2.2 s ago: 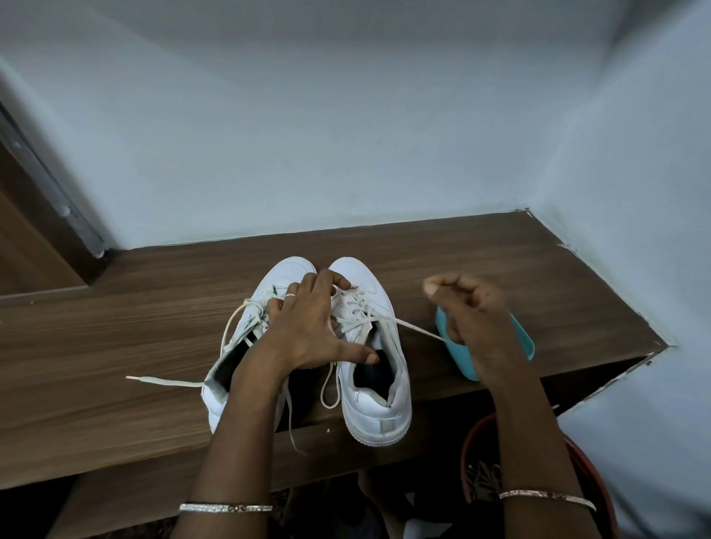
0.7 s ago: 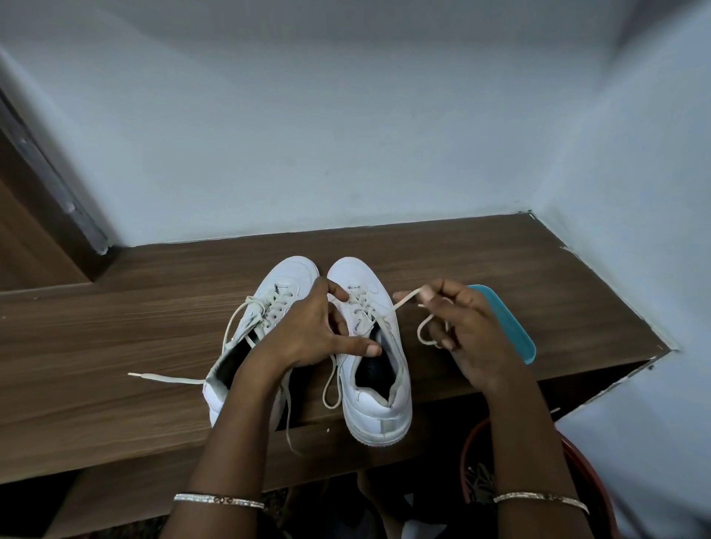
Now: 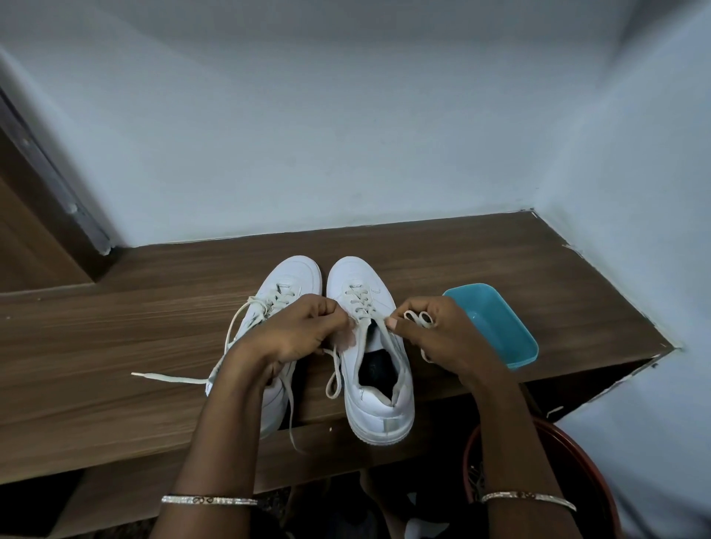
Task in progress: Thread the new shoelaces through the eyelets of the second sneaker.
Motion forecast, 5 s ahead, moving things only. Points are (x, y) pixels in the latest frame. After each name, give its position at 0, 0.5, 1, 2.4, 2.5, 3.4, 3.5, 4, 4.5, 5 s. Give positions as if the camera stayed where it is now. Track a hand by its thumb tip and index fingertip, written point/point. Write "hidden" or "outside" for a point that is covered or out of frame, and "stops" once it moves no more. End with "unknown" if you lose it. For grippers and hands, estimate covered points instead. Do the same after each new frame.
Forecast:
left hand: (350, 321)/(353, 336) (344, 317)/(338, 329) (381, 271)/(385, 318) (356, 292)/(373, 306) (367, 299)/(383, 314) (357, 275)/(357, 310) (356, 273)/(356, 309) (365, 285)/(357, 323) (357, 296)/(347, 315) (341, 289)/(337, 307)
right hand: (388, 318)/(390, 328) (390, 318)/(395, 324) (395, 281)/(397, 303) (383, 304)/(376, 289) (385, 294)/(377, 280) (384, 291)/(374, 288) (371, 305)/(358, 298) (355, 307)/(350, 313) (503, 250)/(507, 270) (475, 270)/(485, 284)

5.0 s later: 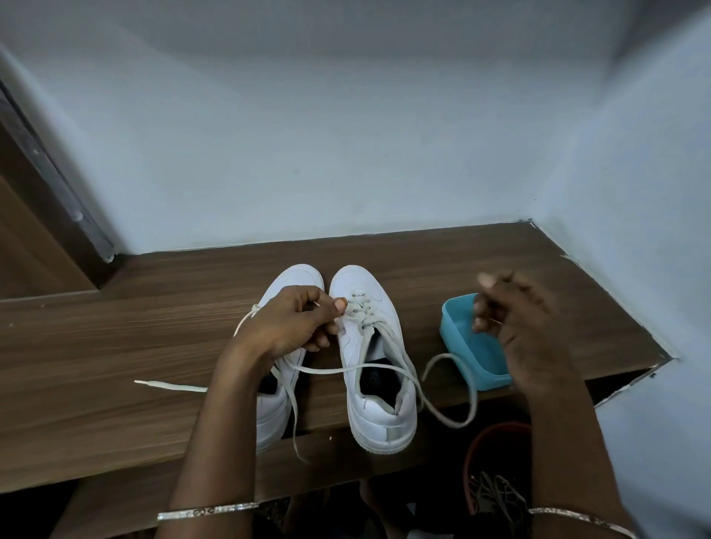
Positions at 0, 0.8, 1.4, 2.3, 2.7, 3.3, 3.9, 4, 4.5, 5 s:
left hand: (345, 299)/(340, 317) (372, 317)/(367, 322) (350, 317)/(344, 323) (350, 264)/(341, 307) (250, 222)/(243, 274) (364, 334)/(355, 331) (346, 328)/(348, 337) (356, 340)/(354, 345) (355, 273)/(362, 307) (369, 295)/(388, 298)
right hand: (477, 282)/(487, 295) (396, 316)/(401, 327) (417, 333)/(425, 340) (437, 294)/(427, 309) (447, 277)/(438, 294) (439, 293)/(438, 300) (403, 313)/(407, 337) (403, 313)/(403, 334) (424, 278)/(412, 297) (393, 292)/(377, 288)

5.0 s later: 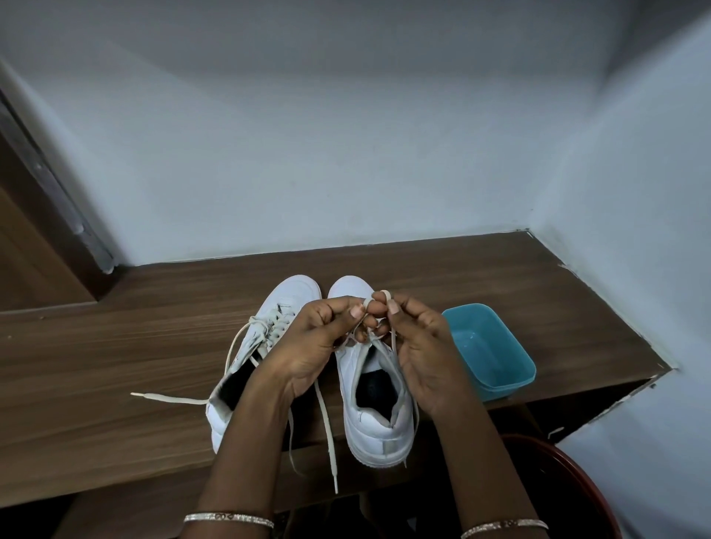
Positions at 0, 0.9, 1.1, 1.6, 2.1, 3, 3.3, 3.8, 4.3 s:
left hand: (365, 306)/(383, 309) (375, 320)/(374, 315) (373, 314)/(365, 316) (372, 321)/(362, 318) (366, 322)/(375, 309) (363, 317)/(369, 330) (348, 318)/(356, 307) (323, 328)/(328, 324) (322, 326)/(328, 326)
right hand: (388, 303)/(373, 299) (377, 317)/(369, 317) (377, 316)/(370, 314) (379, 303)/(376, 305) (382, 305)/(384, 294) (366, 334)/(372, 329) (390, 314)/(377, 328) (419, 331)/(405, 346) (423, 336)/(403, 342)

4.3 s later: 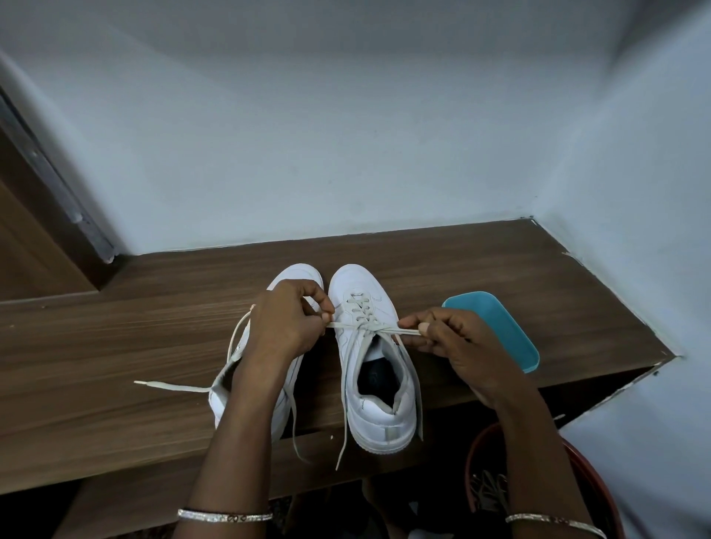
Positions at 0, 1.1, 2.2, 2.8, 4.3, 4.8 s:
left hand: (324, 314)/(330, 314) (355, 308)/(358, 306) (351, 330)/(348, 324) (347, 310)/(346, 308) (341, 313)/(343, 323) (346, 318)/(347, 327)
right hand: (426, 324)/(405, 330) (382, 352)/(361, 362) (378, 341)/(391, 332) (401, 303)/(403, 293) (398, 324)/(400, 332) (401, 322)/(403, 329)

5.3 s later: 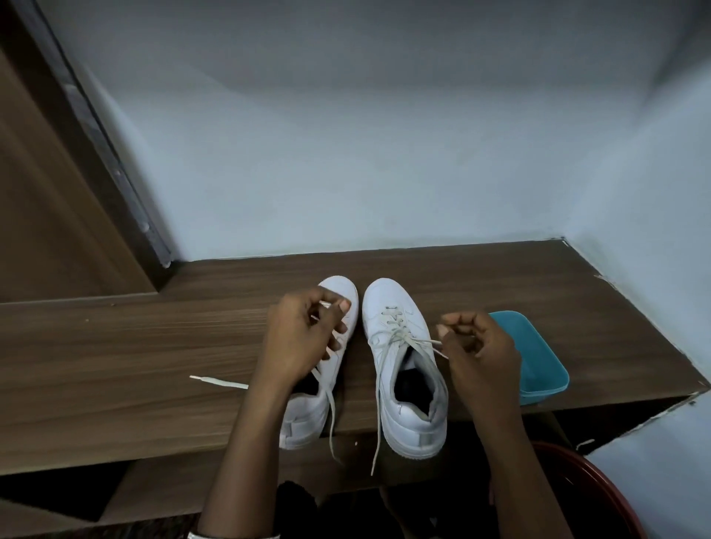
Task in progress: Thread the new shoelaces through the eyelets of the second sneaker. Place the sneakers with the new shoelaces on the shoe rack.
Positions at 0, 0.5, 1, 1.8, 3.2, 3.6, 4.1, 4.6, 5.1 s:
white sneaker: (404, 365) (401, 371) (398, 363) (390, 323) outside outside outside outside outside
white sneaker: (325, 362) (309, 360) (318, 358) (329, 319) outside outside outside outside outside
off-white shoelace: (400, 336) (400, 336) (396, 337) (387, 297) hidden hidden hidden outside outside
left hand: (344, 301)/(347, 306) (299, 421)/(286, 381) (323, 420)/(319, 391) (353, 357)/(352, 332) unknown
right hand: (444, 327)/(444, 321) (400, 436)/(407, 397) (393, 415)/(391, 402) (367, 366)/(376, 361) unknown

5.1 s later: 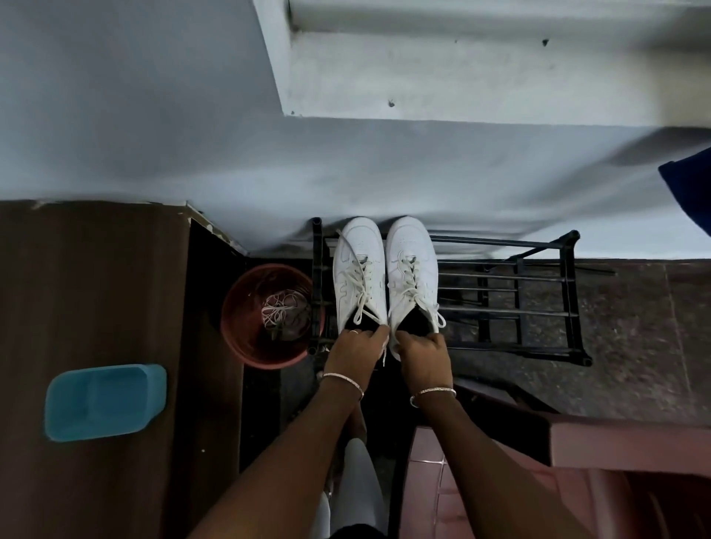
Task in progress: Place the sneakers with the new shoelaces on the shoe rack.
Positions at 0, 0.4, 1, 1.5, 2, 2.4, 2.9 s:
white sneaker: (412, 290) (416, 286) (425, 280) stops
white sneaker: (359, 288) (364, 287) (378, 283) stops
teal plastic container: (104, 401) (104, 401) (104, 401) (95, 384) (88, 249) (98, 233) (93, 234)
left hand: (371, 365)/(377, 347) (348, 332)/(346, 330) (50, 428)/(36, 427) (30, 404)/(56, 409) (29, 262)/(50, 270) (44, 243)/(34, 236) (52, 259)/(31, 249)
right hand: (405, 351)/(401, 356) (379, 353)/(383, 344) (156, 396)/(173, 383) (135, 376)/(154, 371) (131, 242)/(153, 255) (145, 226)/(161, 234) (155, 228)/(173, 237)

